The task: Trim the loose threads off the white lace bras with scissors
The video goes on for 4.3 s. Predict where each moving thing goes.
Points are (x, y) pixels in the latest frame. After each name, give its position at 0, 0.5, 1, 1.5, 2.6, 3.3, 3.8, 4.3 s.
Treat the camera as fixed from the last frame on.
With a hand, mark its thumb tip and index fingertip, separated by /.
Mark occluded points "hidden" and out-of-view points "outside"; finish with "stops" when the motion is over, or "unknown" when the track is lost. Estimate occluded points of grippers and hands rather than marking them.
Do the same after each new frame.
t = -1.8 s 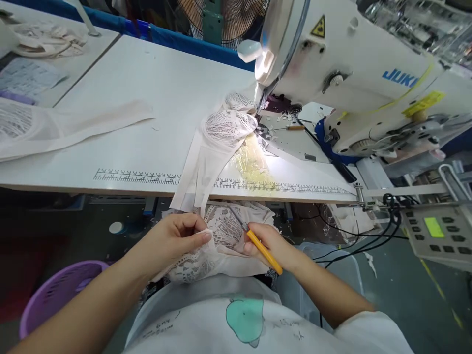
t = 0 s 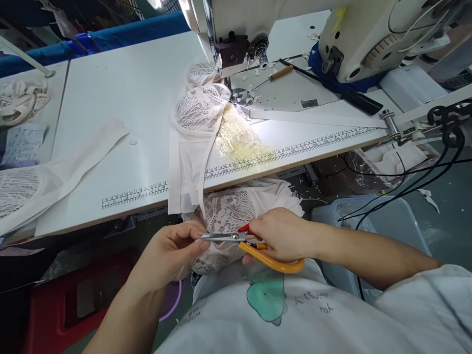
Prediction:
orange and red handled scissors: (243, 240) (244, 238) (248, 230) (244, 227) (230, 233) (269, 215) (279, 199) (280, 206)
white lace bra: (215, 257) (217, 255) (214, 254) (213, 253) (212, 249) (228, 241) (229, 238) (218, 236)
left hand: (212, 243)/(202, 250) (212, 240)/(203, 248) (209, 240)/(201, 250) (208, 238)/(199, 247) (199, 250)/(200, 240) (216, 236)/(214, 235) unknown
right hand: (255, 248)/(259, 242) (249, 252)/(256, 239) (248, 254)/(264, 233) (250, 238)/(260, 231) (231, 249)/(232, 237) (270, 224)/(276, 221) (268, 213)/(276, 208) (265, 214)/(275, 207)

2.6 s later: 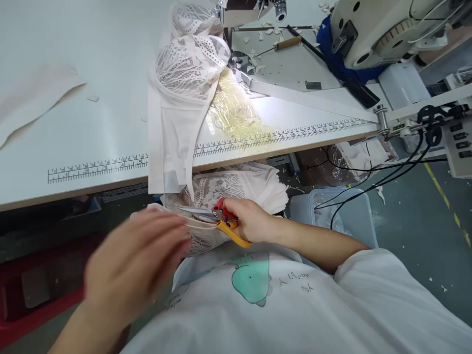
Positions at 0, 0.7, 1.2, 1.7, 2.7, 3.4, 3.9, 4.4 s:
orange and red handled scissors: (220, 217) (260, 201) (271, 185) (273, 191) (273, 183) (256, 203) (253, 205) (268, 186)
white lace bra: (199, 234) (216, 226) (217, 223) (207, 220) (244, 217) (227, 213) (226, 214) (229, 210)
left hand: (186, 236)/(188, 224) (203, 220)/(200, 219) unknown
right hand: (219, 234)/(221, 222) (260, 210)/(266, 207) (259, 199)/(267, 194) (258, 199)/(268, 192) (266, 207)/(277, 188) (257, 231)/(263, 206) (256, 228)/(263, 209) (258, 211)/(275, 197)

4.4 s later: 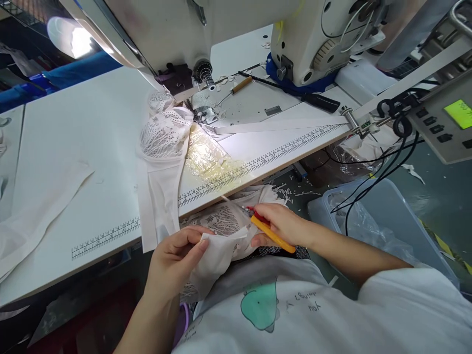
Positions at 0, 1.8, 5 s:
orange and red handled scissors: (253, 218) (332, 199) (186, 265)
white lace bra: (212, 258) (211, 272) hidden
left hand: (207, 239)/(203, 247) (214, 302)/(218, 276) (166, 309)/(158, 326)
right hand: (246, 248)/(262, 227) (294, 201)/(309, 190) (203, 257)/(196, 258)

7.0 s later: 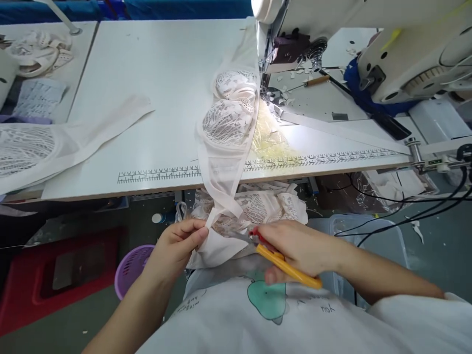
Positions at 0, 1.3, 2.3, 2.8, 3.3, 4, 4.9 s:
orange and red handled scissors: (259, 245) (274, 223) (245, 246) (269, 240) (303, 217) (295, 205) (275, 225)
white lace bra: (220, 246) (244, 254) (226, 235) (223, 256) (261, 249) (255, 250) (237, 250)
left hand: (213, 231)/(213, 232) (255, 241)/(250, 233) (218, 246)/(232, 249) (191, 242)/(193, 236) (252, 219)/(255, 182) (266, 214)/(259, 235) (249, 217)/(232, 230)
right hand: (258, 275)/(272, 249) (254, 251)/(263, 233) (257, 242)/(255, 243) (274, 248)/(266, 242) (276, 229)/(279, 215) (266, 212)/(280, 202) (287, 265)/(288, 235)

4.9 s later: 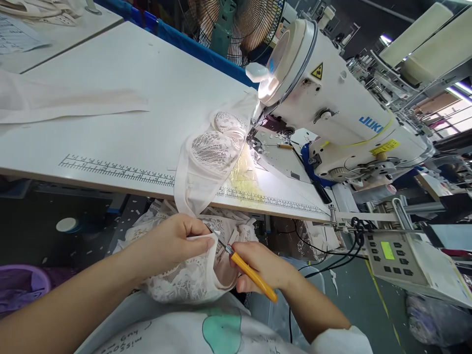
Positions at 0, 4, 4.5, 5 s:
orange and red handled scissors: (234, 255) (238, 218) (101, 264) (185, 242)
white lace bra: hidden (160, 241) (141, 270) (123, 295)
right hand: (238, 294)/(243, 268) (229, 223)/(232, 201) (77, 322)/(85, 319) (213, 241)/(208, 239)

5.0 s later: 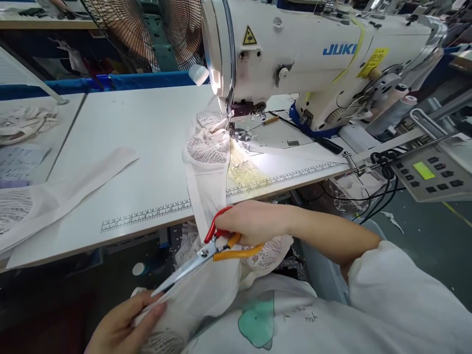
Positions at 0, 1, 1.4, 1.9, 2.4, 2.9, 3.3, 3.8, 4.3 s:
orange and red handled scissors: (212, 250) (181, 228) (170, 228) (175, 231) (170, 237) (169, 220) (229, 268) (215, 271) (214, 268)
white lace bra: (188, 305) (204, 285) (208, 284) (203, 282) (203, 282) (197, 282) (182, 287) (182, 298) (184, 294)
left hand: (169, 297)/(169, 300) (196, 268)/(190, 271) (191, 278)/(186, 284) (197, 260)/(187, 263) (192, 254)/(195, 246) (189, 254)/(186, 249) (173, 261)/(172, 265) (175, 266)/(173, 278) (177, 262)/(175, 274)
right hand: (236, 239)/(230, 239) (209, 233)/(212, 225) (195, 238)/(203, 226) (196, 244)/(204, 228) (198, 243)/(201, 230) (191, 240)/(201, 220) (237, 306)/(254, 276) (219, 314)/(243, 282) (221, 311)/(239, 281)

